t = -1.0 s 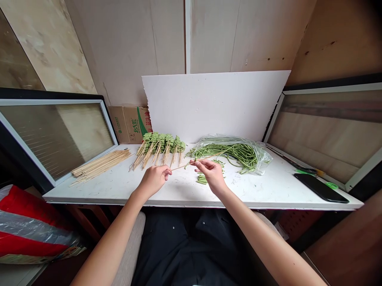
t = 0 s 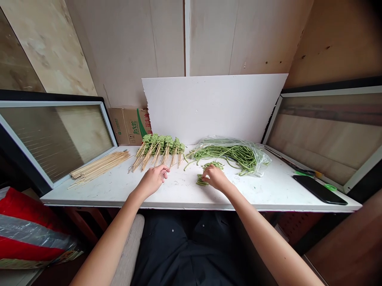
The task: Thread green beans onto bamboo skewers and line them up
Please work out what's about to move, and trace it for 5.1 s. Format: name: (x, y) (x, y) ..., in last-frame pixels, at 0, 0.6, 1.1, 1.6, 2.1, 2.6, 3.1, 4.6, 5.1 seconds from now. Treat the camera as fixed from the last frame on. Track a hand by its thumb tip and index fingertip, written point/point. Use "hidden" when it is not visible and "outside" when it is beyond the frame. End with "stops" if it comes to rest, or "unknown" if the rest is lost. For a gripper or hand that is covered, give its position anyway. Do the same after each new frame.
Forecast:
short green bean piece: (186, 160) (189, 160) (189, 161) (188, 161) (187, 163) (186, 162) (185, 163) (192, 163) (194, 164)
short green bean piece: (203, 178) (216, 151) (217, 151) (217, 151) (216, 153) (214, 155) (213, 155) (203, 160) (197, 164)
left hand: (165, 170)/(169, 174) (161, 173)/(169, 173) (160, 174)/(168, 172) (159, 174)/(168, 173) (155, 175)/(166, 173) (152, 174)/(164, 172) (152, 174)/(163, 173) (158, 175)/(169, 175) (161, 175)/(171, 175)
right hand: (204, 179)/(202, 180) (217, 152)/(213, 152) (217, 152)/(212, 151) (216, 152)/(212, 152) (216, 154)/(214, 154) (214, 157)/(212, 157) (212, 158)/(210, 158) (202, 161)/(203, 164) (195, 165)/(197, 168)

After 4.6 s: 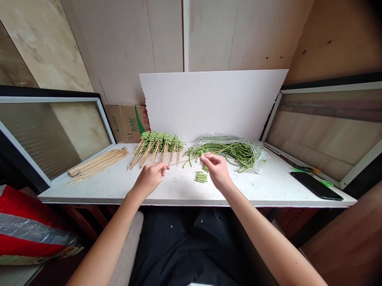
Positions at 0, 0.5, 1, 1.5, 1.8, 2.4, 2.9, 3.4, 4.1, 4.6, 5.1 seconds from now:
short green bean piece: (190, 160) (193, 161) (190, 160) (184, 156) (184, 156) (184, 155) (184, 157) (184, 157) (183, 157) (182, 157) (189, 160)
short green bean piece: (202, 156) (195, 161) (192, 159) (186, 155) (186, 155) (186, 154) (186, 156) (187, 156) (186, 156) (184, 157) (191, 160)
short green bean piece: hidden hidden hidden hidden (203, 174) (213, 150) (212, 150) (212, 150) (212, 150) (208, 151) (194, 161)
left hand: (156, 173)/(167, 173) (159, 172)/(169, 172) (158, 171)/(167, 171) (160, 166)/(164, 168) (159, 165)/(164, 168) (158, 164)/(163, 166) (158, 165)/(163, 166) (158, 165)/(163, 166) (155, 166)/(162, 166) (150, 168)/(159, 166) (154, 170)/(167, 167)
right hand: (200, 158)/(202, 161) (193, 162)/(195, 165) (189, 165)/(192, 164) (201, 171)/(202, 173) (203, 174)/(202, 176) (214, 152)/(212, 153) (213, 151)/(209, 151) (213, 151)/(209, 151) (212, 151)/(209, 152) (209, 153)/(207, 154) (194, 161)/(195, 165)

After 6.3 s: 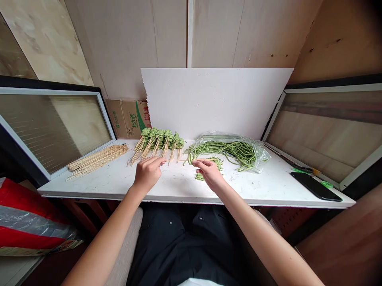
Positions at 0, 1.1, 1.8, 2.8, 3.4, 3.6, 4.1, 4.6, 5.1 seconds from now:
bamboo skewer: (180, 160) (169, 153) (173, 155) (176, 156) stops
short green bean piece: (189, 158) (175, 150) (179, 152) (181, 154) (180, 154) (180, 155) stops
short green bean piece: (191, 158) (178, 150) (181, 151) (184, 154) (183, 154) (182, 154) (183, 155) stops
short green bean piece: (193, 157) (180, 150) (183, 152) (186, 153) (185, 154) (185, 154) (186, 155) stops
short green bean piece: hidden (197, 162) (208, 153) stops
left hand: (153, 166)/(165, 164) (149, 159)/(155, 158) (151, 159)/(157, 158) (153, 160)/(160, 160) (151, 162)/(159, 161) (149, 163)/(158, 161) (149, 165)/(159, 162) stops
right hand: (193, 162)/(193, 163) (199, 167)/(198, 167) (208, 153)/(206, 152) (210, 150)/(207, 151) (211, 150)/(208, 150) (210, 150)/(207, 151) stops

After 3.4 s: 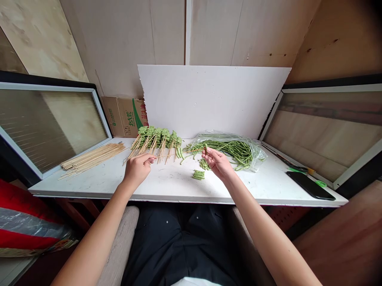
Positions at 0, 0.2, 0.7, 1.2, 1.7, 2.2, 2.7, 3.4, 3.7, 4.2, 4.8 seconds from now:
bamboo skewer: (173, 156) (172, 156) (173, 156) (174, 157) (175, 157) (175, 157) (175, 157) (176, 157) (176, 158) (177, 157) (182, 156)
short green bean piece: (177, 153) (177, 153) (178, 154) (179, 155) (179, 156) (180, 156) (180, 156) (181, 156) (181, 156) (182, 156) (188, 153)
short green bean piece: (180, 153) (179, 153) (180, 154) (181, 155) (182, 156) (182, 156) (182, 156) (183, 156) (183, 156) (185, 155) (191, 152)
short green bean piece: (182, 153) (182, 153) (183, 154) (184, 155) (184, 156) (185, 156) (185, 156) (186, 156) (186, 156) (188, 155) (193, 152)
short green bean piece: (206, 149) (206, 149) (205, 149) (206, 150) (206, 150) (206, 151) (205, 151) (206, 151) (206, 151) (209, 149) (215, 144)
left hand: (147, 161)/(155, 160) (145, 162)/(155, 160) (145, 163)/(155, 161) (145, 164)/(156, 161) (145, 165)/(157, 161) (146, 165)/(157, 162) (146, 165)/(157, 162) (147, 165)/(158, 162) (147, 166)/(159, 163) (148, 166)/(161, 165) (153, 163)/(164, 162)
right hand: (208, 149)/(205, 149) (207, 149)/(204, 150) (206, 150)/(204, 151) (206, 151)/(205, 153) (206, 151)/(205, 153) (206, 151)/(204, 153) (206, 152)/(204, 154) (205, 152)/(204, 156) (206, 152)/(205, 155) (208, 151)/(208, 154) (214, 146)/(215, 149)

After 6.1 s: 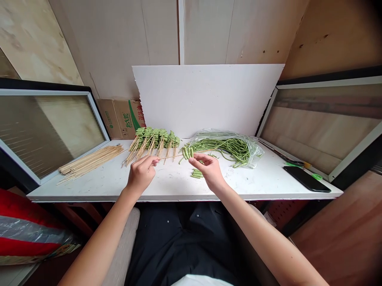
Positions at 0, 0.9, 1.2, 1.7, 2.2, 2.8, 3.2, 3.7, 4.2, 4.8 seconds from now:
short green bean piece: hidden (198, 174) (197, 173) (197, 164) (210, 148) (210, 147) (209, 147) (208, 146) (208, 147) (201, 153)
right hand: (190, 160)/(192, 157) (199, 175)/(197, 173) (198, 173)/(196, 174) (195, 166)/(194, 166) (210, 149)/(207, 148) (211, 147)/(208, 147) (210, 147)/(207, 147) (209, 147)/(206, 146) (206, 148)/(207, 150) (200, 153)/(201, 157)

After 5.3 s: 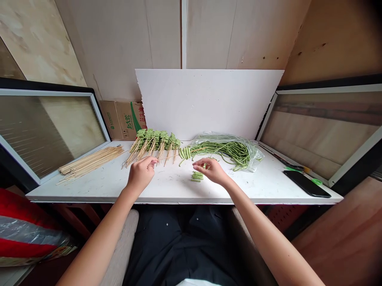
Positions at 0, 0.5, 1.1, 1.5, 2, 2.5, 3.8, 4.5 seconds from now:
short green bean piece: hidden (195, 177) (212, 147) (213, 146) (212, 147) (213, 146) (212, 148) (205, 152)
right hand: (193, 168)/(193, 168) (194, 179)/(194, 180) (214, 148)/(209, 148) (214, 148)/(210, 148) (212, 148)/(209, 149) (213, 149)/(210, 148) (211, 150)/(210, 152) (203, 154)/(204, 158)

